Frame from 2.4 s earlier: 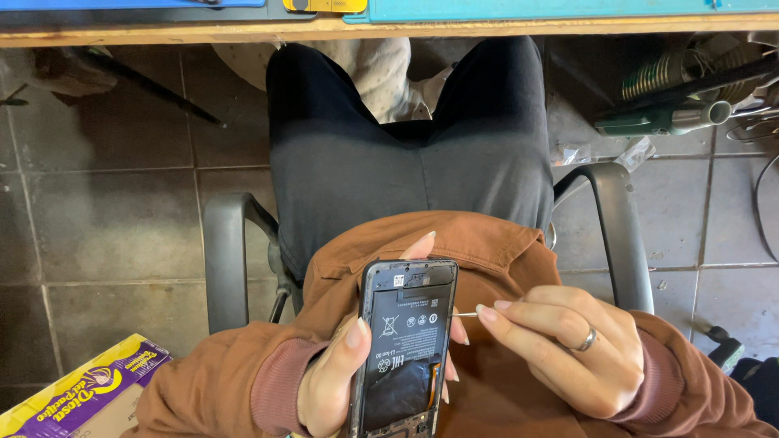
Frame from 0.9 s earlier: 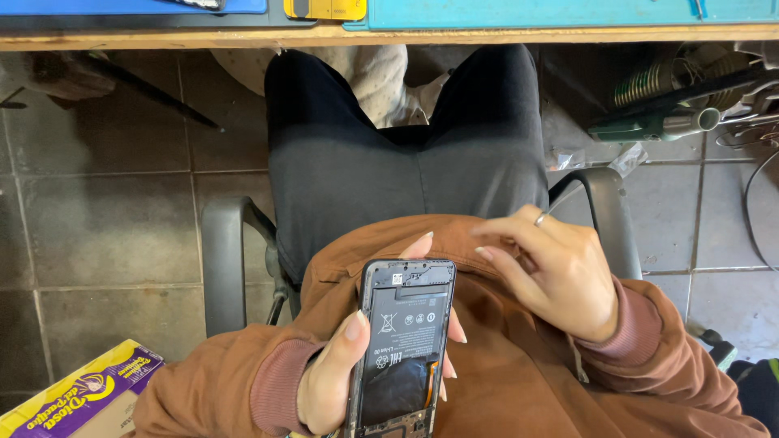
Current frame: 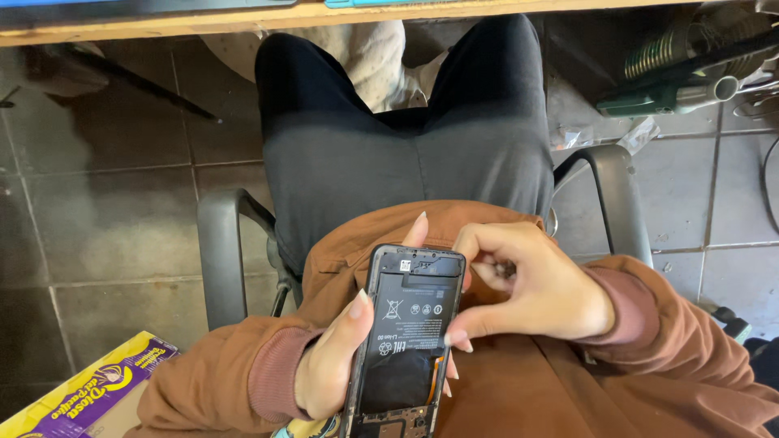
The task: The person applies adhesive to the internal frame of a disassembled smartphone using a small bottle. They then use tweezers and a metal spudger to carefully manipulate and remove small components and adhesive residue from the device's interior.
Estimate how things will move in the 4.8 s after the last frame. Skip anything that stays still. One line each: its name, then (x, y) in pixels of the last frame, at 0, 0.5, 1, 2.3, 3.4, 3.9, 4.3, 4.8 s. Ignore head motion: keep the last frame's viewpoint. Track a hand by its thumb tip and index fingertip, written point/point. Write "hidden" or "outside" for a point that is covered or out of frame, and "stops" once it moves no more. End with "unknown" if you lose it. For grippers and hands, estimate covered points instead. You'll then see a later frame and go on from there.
opened smartphone with exposed battery: (405, 344) (405, 343) (397, 344) (405, 347) (399, 345) (393, 348) stops
left hand: (366, 303)/(417, 233) (361, 300)/(419, 229) (346, 336)/(381, 234) (371, 339)/(393, 241) (369, 348)/(381, 238) (363, 358)/(378, 240) (356, 366)/(371, 246) (353, 363)/(374, 244)
right hand: (450, 340)/(472, 298) (450, 302)/(469, 310) (445, 311)/(439, 301) (443, 293)/(454, 317) (438, 276)/(437, 294) (434, 280)/(435, 299) (436, 299)/(425, 298) (437, 304)/(431, 308)

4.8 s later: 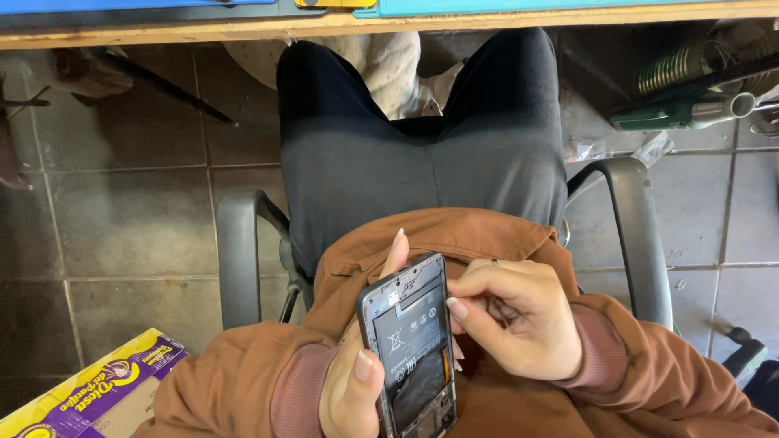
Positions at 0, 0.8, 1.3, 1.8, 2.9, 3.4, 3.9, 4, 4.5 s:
left hand: (377, 359)/(394, 246) (383, 363)/(399, 248) (387, 366)/(408, 250) (388, 362)/(407, 254) (389, 356)/(400, 248) (386, 345)/(410, 243) (385, 353)/(409, 248) (388, 353)/(407, 246) (405, 336)/(417, 248)
right hand: (454, 308)/(449, 311) (453, 312)/(457, 323) (458, 311)/(468, 323) (456, 303)/(471, 324) (461, 304)/(462, 308) (471, 277)/(470, 281) (458, 308)/(461, 320) (458, 308)/(465, 325) (464, 301)/(486, 319)

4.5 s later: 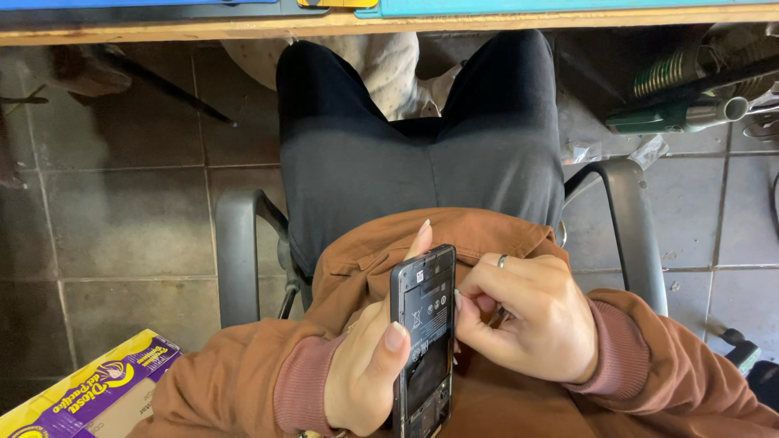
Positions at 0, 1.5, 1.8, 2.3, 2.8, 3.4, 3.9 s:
opened smartphone with exposed battery: (424, 346) (400, 331) (414, 339) (408, 326) (412, 314) (410, 296) (400, 323)
left hand: (404, 333)/(416, 247) (370, 259)/(462, 247) (363, 276)/(456, 234) (362, 285)/(427, 216) (369, 269)/(444, 219) (366, 255)/(444, 213) (356, 277)/(426, 214)
right hand: (463, 299)/(484, 317) (490, 297)/(530, 309) (505, 258)/(501, 264) (512, 240)/(530, 228) outside outside outside

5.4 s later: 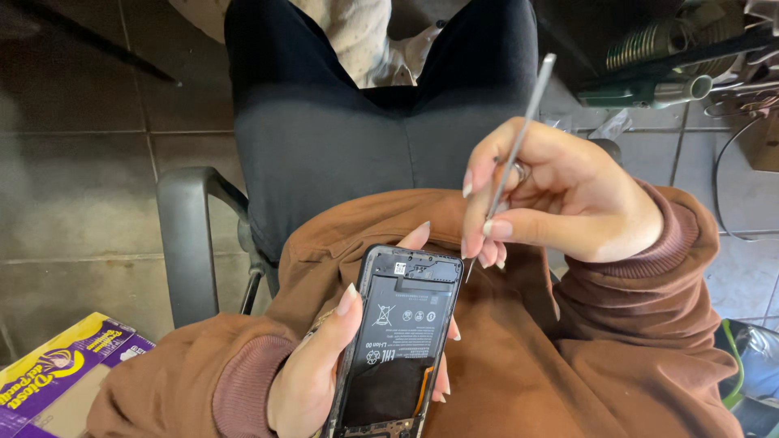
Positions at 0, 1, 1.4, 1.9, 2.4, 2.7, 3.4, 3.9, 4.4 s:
flat metal spudger: (509, 165) (470, 200) (480, 201) (487, 201) (501, 212) (495, 216) (507, 214) (535, 253) (462, 328)
left hand: (366, 287)/(270, 382) (366, 303)/(289, 373) (361, 309)/(284, 363) (367, 308)/(287, 375) (369, 307)/(288, 376) (367, 312)/(275, 365) (368, 315)/(266, 363) (369, 309)/(252, 383) (343, 316)/(413, 295)
right hand: (491, 233)/(479, 197) (464, 273)/(463, 244) (463, 273)/(465, 241) (466, 269)/(475, 244) (468, 280)/(483, 261) (468, 286)/(478, 268) (469, 279)/(490, 264) (490, 299)/(479, 277) (525, 392)/(506, 369)

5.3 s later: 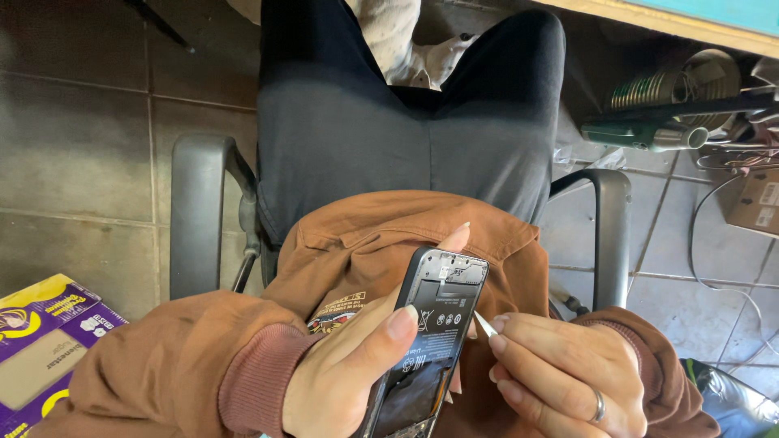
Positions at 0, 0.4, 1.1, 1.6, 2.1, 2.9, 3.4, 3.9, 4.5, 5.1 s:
flat metal spudger: (489, 330) (513, 293) (562, 215) (572, 217) (569, 226) (582, 223) (582, 222) (582, 227) (589, 334) (575, 361)
left hand: (413, 315)/(484, 314) (412, 315)/(456, 241) (421, 316)/(461, 244) stops
right hand: (502, 376)/(518, 380) (546, 358)/(552, 347) (511, 276)/(547, 231) (525, 276)/(565, 243) (523, 289)/(561, 256) (527, 287)/(573, 256) (523, 293)/(567, 259) (531, 293)/(576, 262) (542, 334)/(612, 345) (527, 356)/(590, 381)

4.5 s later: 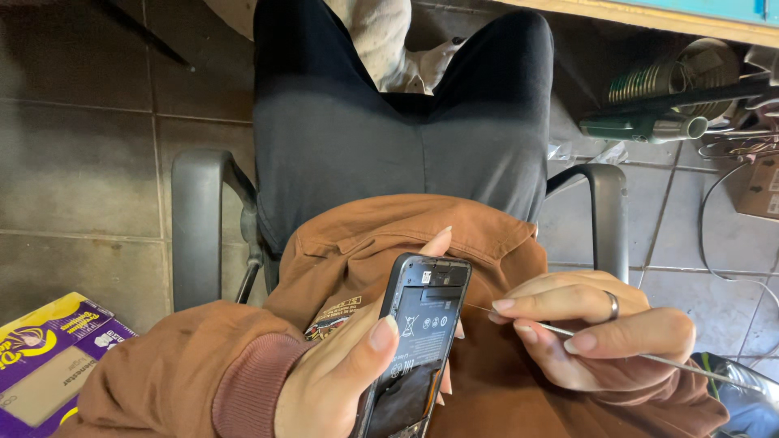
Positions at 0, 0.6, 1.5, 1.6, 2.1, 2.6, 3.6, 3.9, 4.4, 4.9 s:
flat metal spudger: (572, 335) (560, 362) (553, 375) (553, 377) (549, 377) (551, 377) (553, 374) (517, 406) (516, 407) (512, 399)
right hand: (528, 336)/(592, 345) (516, 358)/(573, 381) (515, 364)/(580, 391) (513, 370)/(573, 395) (511, 365)/(574, 395) (513, 363)/(577, 395) (511, 365)/(574, 395) (497, 401)/(499, 371) (502, 409)/(503, 378) (512, 419)/(499, 375)

